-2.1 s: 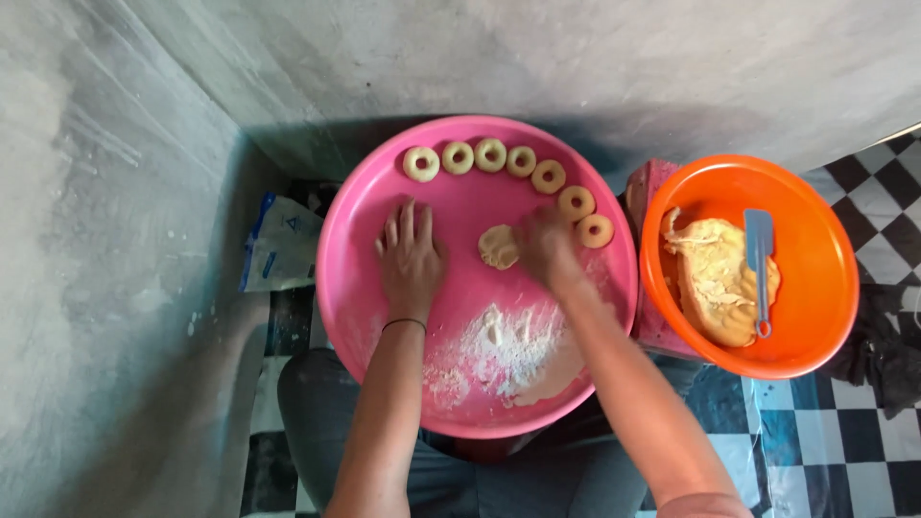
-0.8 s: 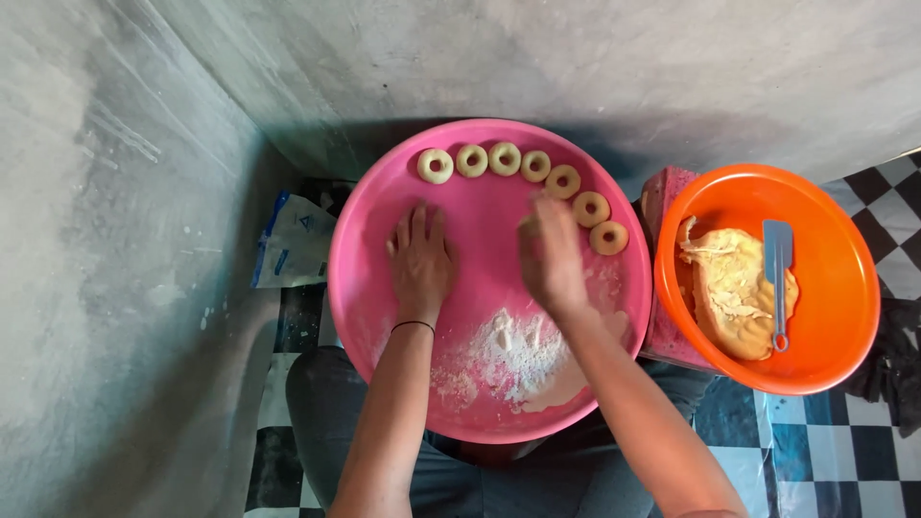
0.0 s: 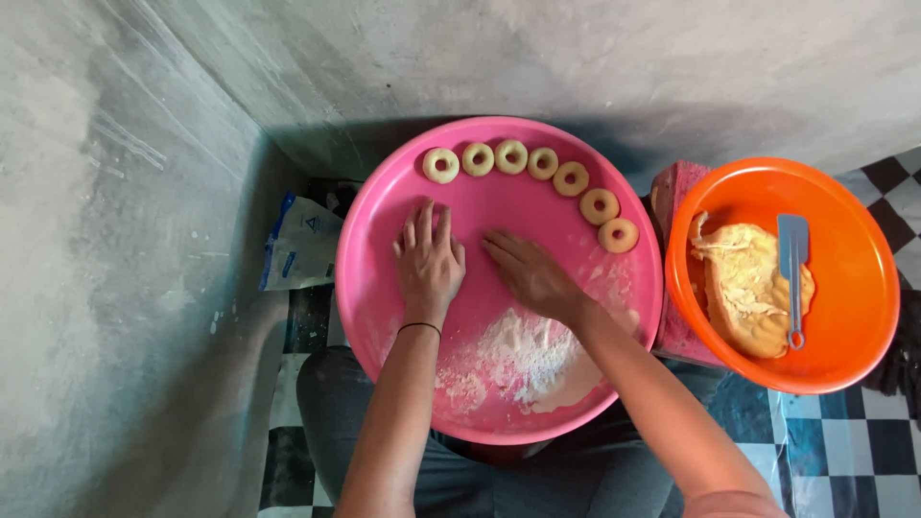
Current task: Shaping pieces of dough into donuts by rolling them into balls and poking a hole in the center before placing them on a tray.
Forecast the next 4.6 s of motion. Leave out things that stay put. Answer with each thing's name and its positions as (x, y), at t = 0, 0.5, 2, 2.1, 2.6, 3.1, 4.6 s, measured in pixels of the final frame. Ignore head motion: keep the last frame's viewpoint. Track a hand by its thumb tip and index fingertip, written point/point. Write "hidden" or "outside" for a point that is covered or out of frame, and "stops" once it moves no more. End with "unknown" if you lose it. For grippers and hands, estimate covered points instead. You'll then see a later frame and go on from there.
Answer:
right hand: (497, 271)/(480, 245) (530, 253)/(528, 241) (454, 218)/(472, 182) (468, 210)/(483, 180) (493, 255)/(491, 245) (491, 264)/(492, 240) (508, 265)/(499, 239)

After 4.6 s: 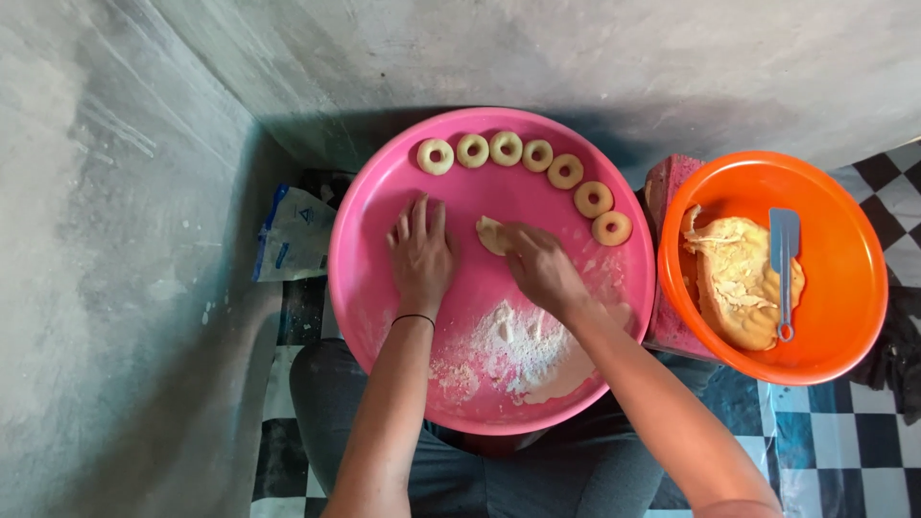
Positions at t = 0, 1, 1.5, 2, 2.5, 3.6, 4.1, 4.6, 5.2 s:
small piece of dough: (492, 235) (498, 238) (505, 242) (502, 224) hidden hidden hidden hidden (491, 347)
left hand: (444, 232)/(442, 207) (440, 233)/(440, 208) (443, 235)/(443, 207) (440, 233)/(440, 208) (442, 231)/(440, 206) (525, 284)/(549, 258) (486, 331)/(527, 301) (425, 300)/(478, 271) (465, 298)/(495, 292)
right hand: (503, 254)/(495, 227) (504, 235)/(510, 233) (500, 289)/(505, 245) (500, 232)/(502, 223) (502, 240)/(502, 211) (518, 325)/(515, 273) (474, 366)/(478, 284) (457, 355)/(457, 274) (499, 274)/(476, 254)

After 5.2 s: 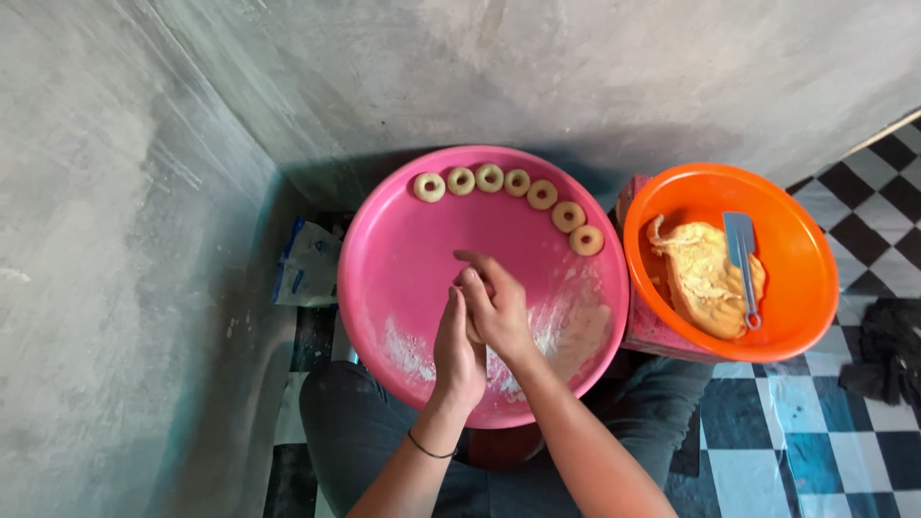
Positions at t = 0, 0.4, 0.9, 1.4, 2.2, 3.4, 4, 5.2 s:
small piece of dough: (473, 329) (480, 342) (489, 361) hidden hidden (472, 334) hidden hidden
left hand: (449, 290)/(474, 284) (480, 306)/(509, 298) (471, 319)/(503, 299) (490, 340)/(509, 323) (430, 314)/(479, 272) (447, 295)/(468, 305) (423, 323)/(461, 282) (444, 326)/(492, 311)
right hand: (474, 266)/(456, 252) (482, 290)/(475, 258) (476, 317)/(474, 273) (468, 342)/(469, 282) (442, 394)/(435, 334) (508, 282)/(497, 242) (453, 396)/(446, 329) (439, 427)/(431, 369)

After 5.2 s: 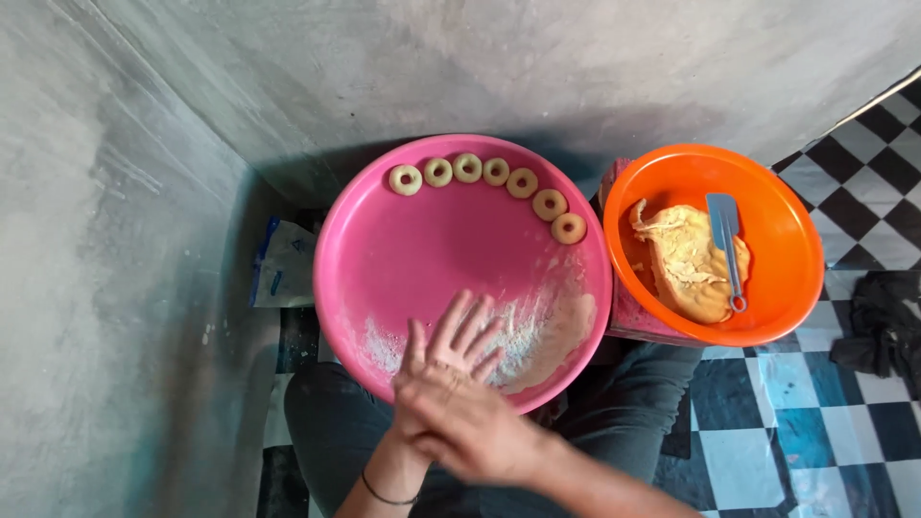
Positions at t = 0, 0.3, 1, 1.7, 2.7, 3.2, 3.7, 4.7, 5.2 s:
left hand: (423, 334)/(473, 315) (422, 349)/(465, 297) (427, 314)/(468, 293) (423, 329)/(484, 303) (428, 301)/(442, 279) (396, 304)/(426, 285) (402, 305)/(431, 297) (418, 332)/(460, 294) (400, 285)/(456, 259)
right hand: (418, 440)/(405, 381) (421, 432)/(408, 380) (443, 389)/(443, 316) (389, 467)/(385, 378) unknown

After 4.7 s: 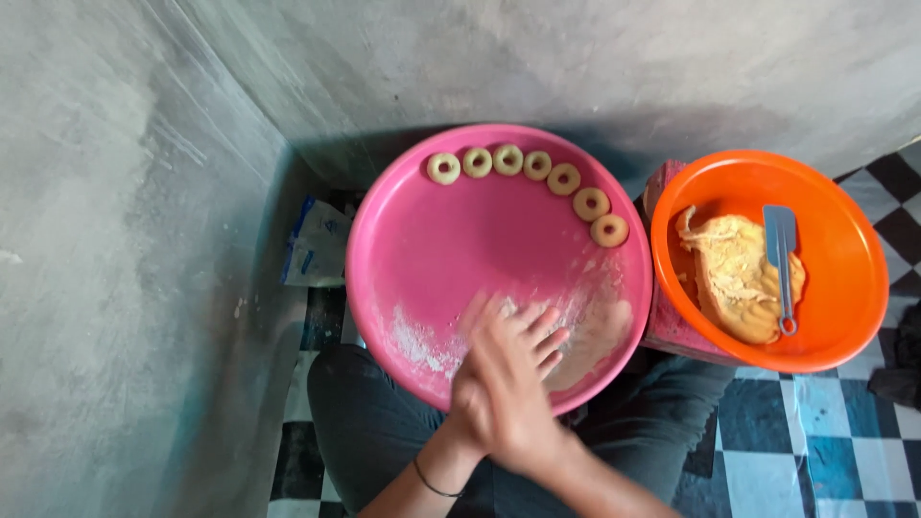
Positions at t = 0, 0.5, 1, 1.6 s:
left hand: (453, 320)/(499, 286) (438, 270)/(494, 249) (472, 229)/(459, 205) (473, 233)/(461, 208)
right hand: (475, 368)/(480, 314) (475, 360)/(467, 330) (500, 251)/(492, 229) (503, 254)/(503, 227)

